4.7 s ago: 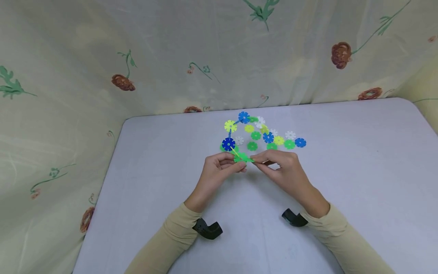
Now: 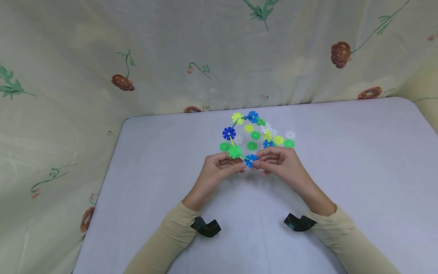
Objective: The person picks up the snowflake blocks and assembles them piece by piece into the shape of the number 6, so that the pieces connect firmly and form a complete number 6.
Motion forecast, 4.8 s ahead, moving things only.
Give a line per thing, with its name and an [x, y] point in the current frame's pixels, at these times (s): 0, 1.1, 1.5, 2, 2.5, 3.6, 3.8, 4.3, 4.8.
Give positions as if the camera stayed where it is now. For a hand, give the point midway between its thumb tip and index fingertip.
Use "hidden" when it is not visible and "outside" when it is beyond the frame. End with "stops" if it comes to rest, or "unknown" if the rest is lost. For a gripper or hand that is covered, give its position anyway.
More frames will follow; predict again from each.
blue snowflake block: [251, 161] [243, 160] stops
green snowflake block: [289, 143] [289, 143] [288, 143] [289, 143] [289, 146] [263, 153] [259, 156] [256, 158] [254, 158]
right hand: [257, 160] [267, 152] [287, 144] [289, 144] [289, 147] [267, 154] [262, 157] [259, 158] [258, 158]

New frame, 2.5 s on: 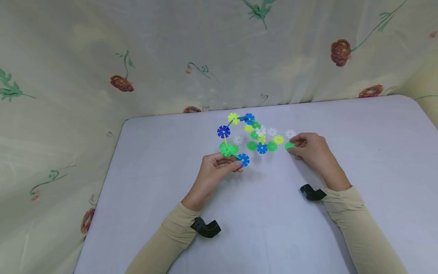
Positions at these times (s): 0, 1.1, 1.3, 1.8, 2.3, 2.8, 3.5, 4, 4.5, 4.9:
green snowflake block: [289, 145] [263, 153] [258, 156] [255, 158] [253, 158] [252, 160] [249, 160] [246, 154] stops
right hand: [289, 147] [266, 154] [262, 157] [259, 157] [258, 158] [257, 160] [255, 160] [264, 149] [274, 145] [271, 146]

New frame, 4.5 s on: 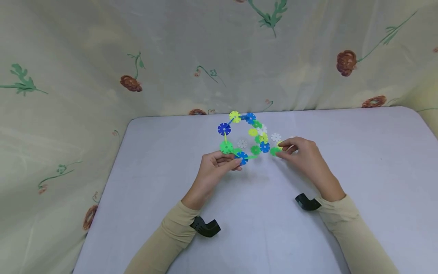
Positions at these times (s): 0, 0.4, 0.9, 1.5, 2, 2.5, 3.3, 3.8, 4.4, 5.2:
blue snowflake block: [242, 158] [242, 158] [242, 158] [242, 159] [244, 160] [245, 161] [244, 162] [241, 159] [232, 157] [231, 153]
green snowflake block: [252, 157] [253, 157] [251, 157] [252, 158] [254, 159] [254, 160] [252, 161] [250, 162] [241, 162] [239, 160]
green snowflake block: [275, 151] [275, 150] [277, 155] [272, 156] [265, 160] [264, 159] [261, 161] [258, 164] [248, 163] [247, 164]
left hand: [242, 160] [242, 160] [242, 160] [243, 160] [244, 161] [245, 162] [246, 162] [244, 159] [250, 164] [247, 165]
right hand: [279, 150] [275, 151] [279, 154] [275, 153] [269, 157] [269, 156] [266, 159] [263, 162] [255, 163] [287, 141]

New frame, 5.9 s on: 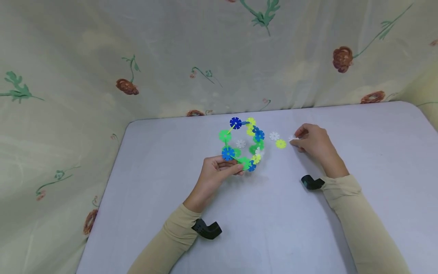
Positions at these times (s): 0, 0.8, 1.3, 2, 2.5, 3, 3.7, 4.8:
green snowflake block: [237, 160] [237, 159] [238, 160] [237, 161] [235, 159] [237, 158] [230, 153] [232, 155]
green snowflake block: [245, 164] [244, 163] [246, 165] [243, 165] [241, 163] [244, 163] [238, 155] [238, 158]
white snowflake block: [293, 139] [280, 147] [259, 163] [253, 165] [250, 165] [253, 165] [248, 156] [248, 159]
right hand: [293, 140] [280, 147] [263, 161] [259, 164] [257, 165] [256, 165] [262, 160] [263, 160]

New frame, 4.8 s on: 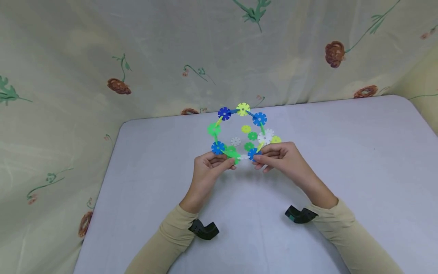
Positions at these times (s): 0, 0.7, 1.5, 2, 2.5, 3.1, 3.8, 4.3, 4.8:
multicolored snowflake block assembly: [240, 134] [241, 137] [240, 136] [241, 136] [241, 136] [241, 136] [242, 137] [243, 137] [242, 148]
blue snowflake block: [218, 148] [220, 151] [219, 152] [219, 153] [219, 153] [220, 153] [222, 153] [223, 154] [229, 169]
green snowflake block: [227, 154] [228, 157] [227, 157] [228, 158] [228, 158] [229, 159] [230, 158] [232, 158] [239, 170]
green snowflake block: [233, 156] [235, 159] [234, 158] [235, 159] [236, 160] [236, 160] [238, 159] [240, 160] [248, 171]
white snowflake block: [243, 157] [245, 159] [244, 158] [246, 159] [247, 159] [246, 160] [247, 159] [250, 160] [256, 165]
left hand: [237, 158] [239, 161] [239, 159] [240, 158] [241, 160] [242, 161] [242, 160] [243, 161] [222, 141]
right hand: [258, 157] [257, 159] [256, 159] [259, 160] [258, 161] [257, 162] [265, 140] [266, 140] [265, 145]

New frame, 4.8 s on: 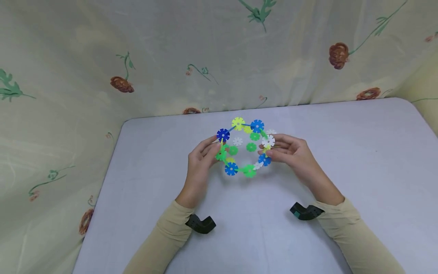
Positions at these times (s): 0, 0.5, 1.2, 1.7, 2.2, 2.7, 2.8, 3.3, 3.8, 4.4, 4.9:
multicolored snowflake block assembly: [244, 148] [243, 149] [243, 151] [243, 152] [243, 152] [242, 151] [242, 151] [244, 153] [244, 154] [247, 158] [251, 160]
blue snowflake block: [231, 169] [234, 171] [237, 172] [236, 173] [235, 172] [236, 172] [236, 172] [235, 174] [235, 176] [237, 179] [240, 182]
green snowflake block: [241, 170] [244, 171] [246, 171] [246, 173] [245, 173] [246, 172] [246, 172] [244, 175] [244, 177] [246, 180] [249, 184]
green snowflake block: [250, 171] [253, 170] [254, 171] [254, 172] [253, 172] [253, 171] [253, 171] [252, 174] [252, 177] [254, 180] [256, 184]
white snowflake block: [258, 165] [259, 165] [261, 165] [260, 166] [259, 166] [259, 165] [260, 164] [259, 169] [259, 171] [262, 175] [264, 179]
yellow snowflake block: hidden hidden hidden hidden hidden hidden hidden [277, 140] [278, 140] [276, 126] [243, 123]
left hand: [224, 141] [227, 146] [225, 146] [224, 146] [224, 146] [223, 146] [223, 146] [224, 147] [225, 147] [228, 149] [231, 151]
right hand: [268, 145] [267, 147] [267, 148] [267, 149] [267, 149] [269, 146] [271, 143] [278, 141] [279, 141] [278, 123] [248, 121]

